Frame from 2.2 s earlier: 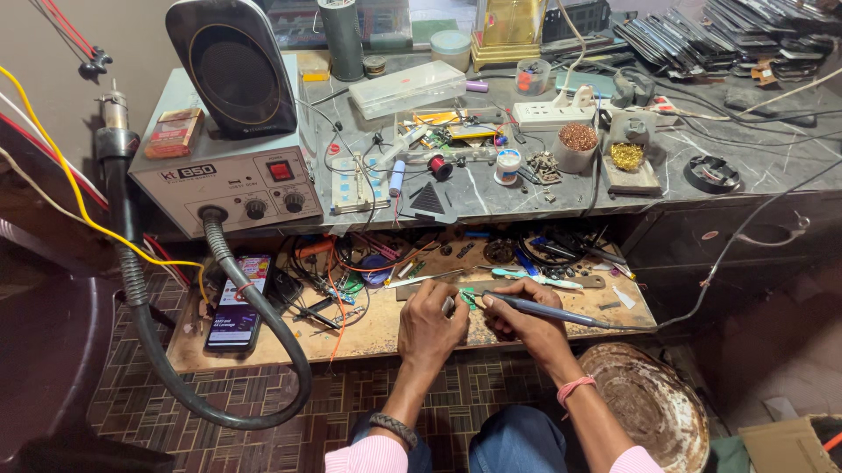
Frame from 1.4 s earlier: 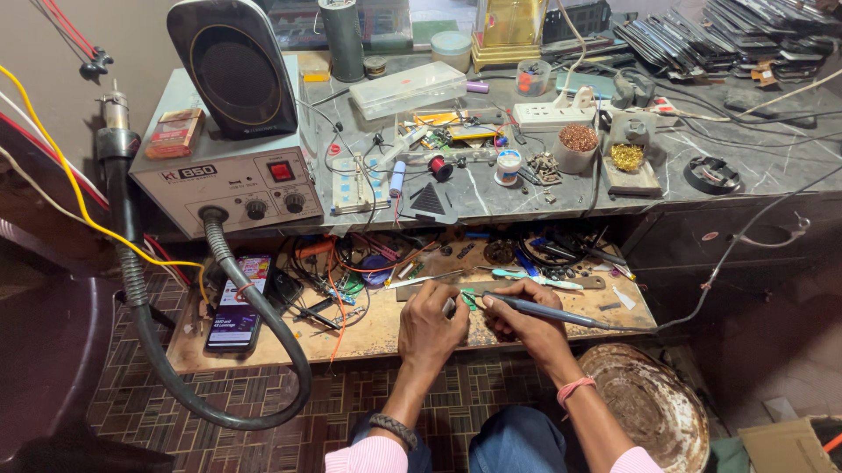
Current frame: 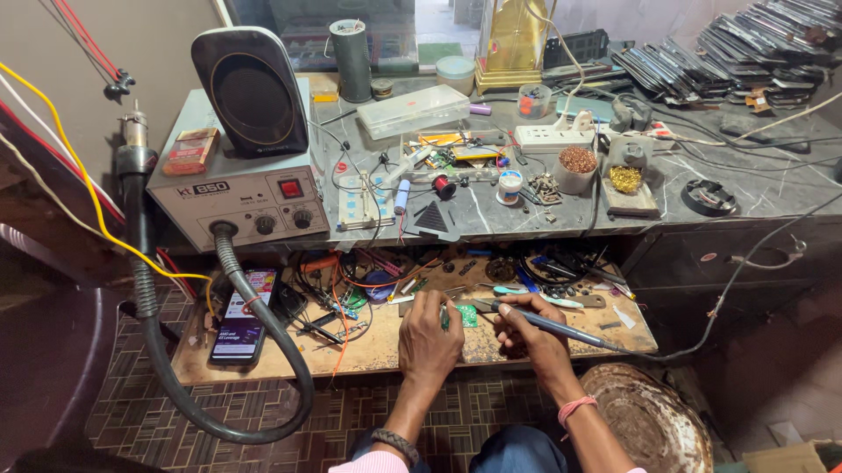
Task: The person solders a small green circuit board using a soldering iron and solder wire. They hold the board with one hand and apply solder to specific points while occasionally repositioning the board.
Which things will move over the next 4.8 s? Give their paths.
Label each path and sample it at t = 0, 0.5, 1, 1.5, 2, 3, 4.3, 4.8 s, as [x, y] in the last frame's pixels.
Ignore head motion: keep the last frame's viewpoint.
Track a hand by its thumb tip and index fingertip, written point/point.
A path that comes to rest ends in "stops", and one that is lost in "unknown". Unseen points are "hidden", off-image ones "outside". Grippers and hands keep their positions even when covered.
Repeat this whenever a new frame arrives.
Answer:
left hand: [449, 304]/[443, 307] [456, 316]/[449, 302] [457, 316]/[451, 304] [454, 317]/[451, 304] [455, 319]/[449, 306] [458, 330]/[443, 302] [478, 331]/[476, 324] [473, 317]/[472, 312]
right hand: [506, 308]/[501, 302] [500, 313]/[502, 310] [500, 309]/[504, 308] [497, 310]/[501, 309] [496, 313]/[500, 309] [503, 306]/[494, 301] [492, 315]/[499, 291] [489, 316]/[495, 291]

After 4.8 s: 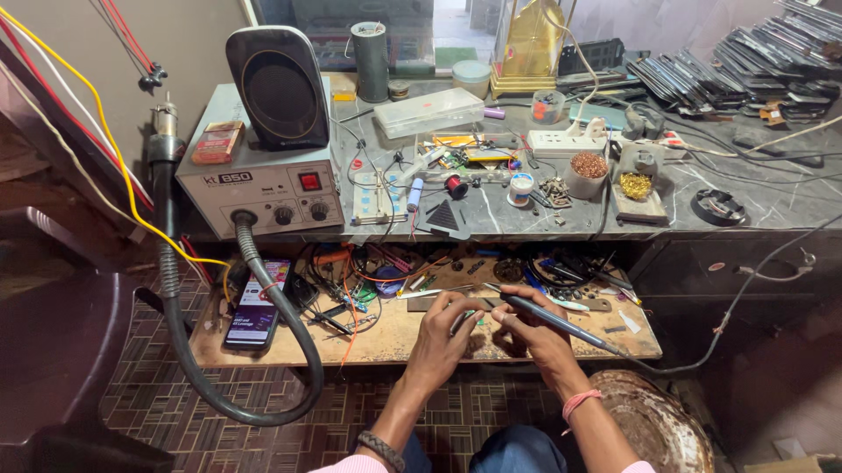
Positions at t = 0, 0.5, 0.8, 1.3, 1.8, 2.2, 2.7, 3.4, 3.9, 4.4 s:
blue-grey soldering iron: [545, 315] [551, 317] [539, 326] [537, 329] [546, 332] [555, 322] [543, 326] [549, 326] [547, 327] [537, 326]
small solder wire spool: [458, 323] [434, 311] [440, 310] [440, 312] [439, 317] [442, 317] [445, 319] stops
left hand: [481, 316]/[479, 311] [448, 299]/[444, 295] [464, 319]/[442, 301] [464, 318]/[445, 304] [446, 321]/[441, 307] [450, 319]/[443, 304] [447, 319]/[443, 305] [462, 321]/[448, 313] stops
right hand: [496, 315]/[503, 292] [531, 293]/[512, 286] [504, 314]/[502, 302] [502, 316]/[506, 314] [505, 315]/[512, 317] [518, 301]/[518, 305] [514, 308]/[516, 286] [506, 314]/[504, 305] stops

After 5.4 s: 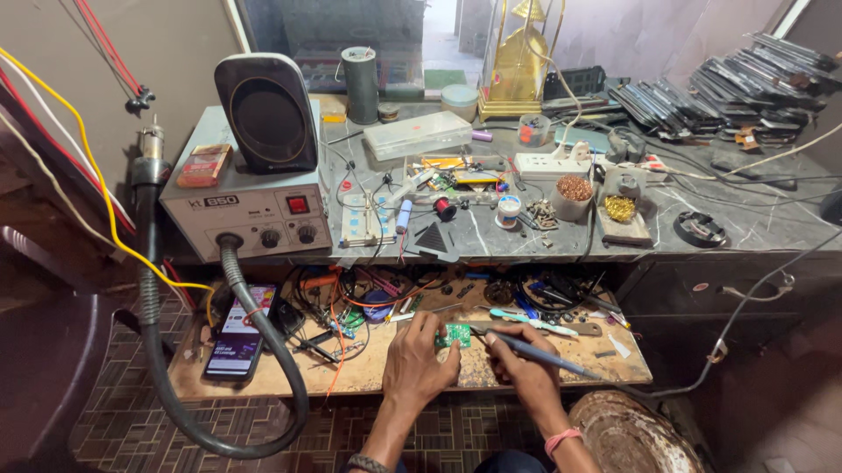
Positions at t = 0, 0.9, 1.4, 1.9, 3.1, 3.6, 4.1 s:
left hand: [456, 344]/[439, 335] [456, 344]/[439, 335] [457, 344]/[440, 335] [456, 343]/[440, 338] [432, 338]/[431, 330] stops
right hand: [491, 339]/[493, 334] [496, 337]/[498, 333] [503, 331]/[508, 334] [507, 330]/[513, 330] [495, 341]/[500, 339] [501, 336]/[505, 335] [491, 343]/[497, 335]

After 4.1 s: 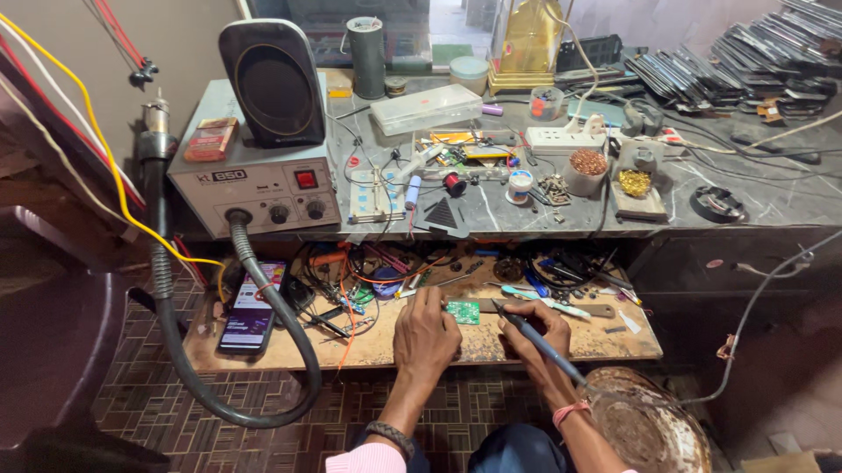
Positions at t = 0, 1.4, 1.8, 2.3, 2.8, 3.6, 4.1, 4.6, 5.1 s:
blue-grey soldering iron: [537, 339] [538, 335] [542, 334] [543, 336] [542, 335] [543, 331] [538, 332] [539, 334] [549, 327]
right hand: [500, 319]/[506, 312] [505, 321]/[509, 316] [507, 318]/[513, 317] [514, 314]/[521, 314] [508, 312]/[515, 312] [512, 307]/[522, 313] [505, 310]/[513, 314] [503, 312]/[513, 316] [513, 301]/[523, 300]

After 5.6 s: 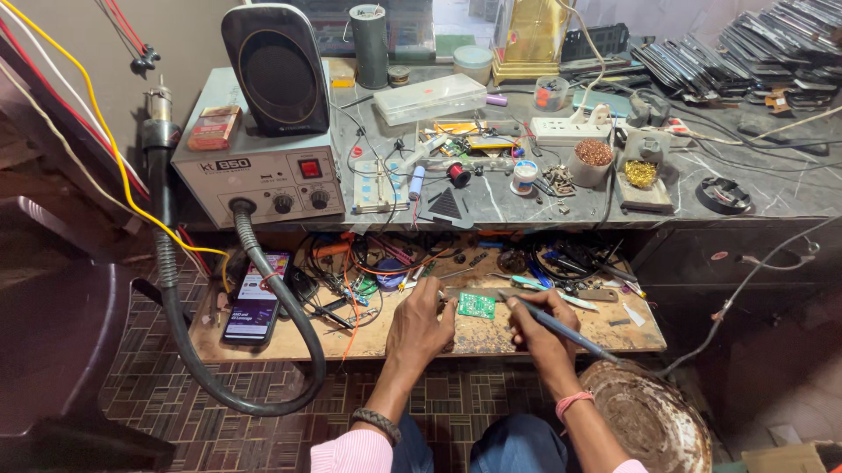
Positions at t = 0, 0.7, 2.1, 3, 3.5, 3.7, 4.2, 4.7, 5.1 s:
blue-grey soldering iron: [553, 323] [568, 317] [642, 214] [662, 183] [681, 187] [670, 189] [671, 191] [696, 241] [538, 311]
left hand: [452, 301]/[439, 292] [453, 302]/[440, 292] [450, 302]/[438, 297] [451, 303]/[439, 296] [453, 301]/[441, 293] [452, 302]/[441, 293] [454, 299]/[443, 292] [447, 296]/[442, 292] [497, 372]/[488, 367]
right hand: [511, 300]/[518, 303] [525, 295]/[528, 309] [633, 208]/[639, 187] [641, 179]/[645, 168] [655, 181]/[662, 174] [647, 182]/[653, 176] [649, 184]/[652, 172] [700, 214]/[682, 211] [521, 295]/[516, 292]

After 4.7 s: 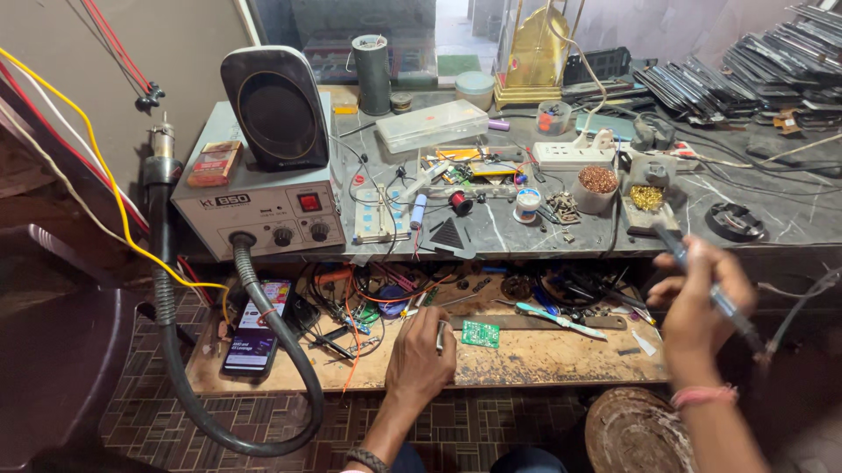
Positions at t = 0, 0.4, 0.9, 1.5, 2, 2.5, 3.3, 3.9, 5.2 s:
blue-grey soldering iron: [697, 273] [540, 343] [539, 348] [542, 345] [552, 347] [559, 345] [562, 349] [559, 346] [563, 353]
small solder wire spool: [439, 336] [436, 344] [436, 344] [436, 344] [436, 344] [440, 339] [443, 324] [445, 325] [457, 341]
left hand: [446, 328]/[442, 324] [498, 409]/[488, 405] [527, 469]/[520, 462] outside [521, 464]/[522, 452] [454, 346]/[436, 312] [462, 318]/[458, 314] [459, 316]/[462, 314] [482, 349]/[465, 332]
right hand: [700, 246]/[682, 242] [522, 327]/[517, 324] [530, 340]/[513, 330] [516, 338]/[515, 339] [529, 336]/[517, 325] [516, 338]/[522, 339] [523, 332]/[517, 325] [518, 332]/[513, 323] [520, 329]/[516, 317]

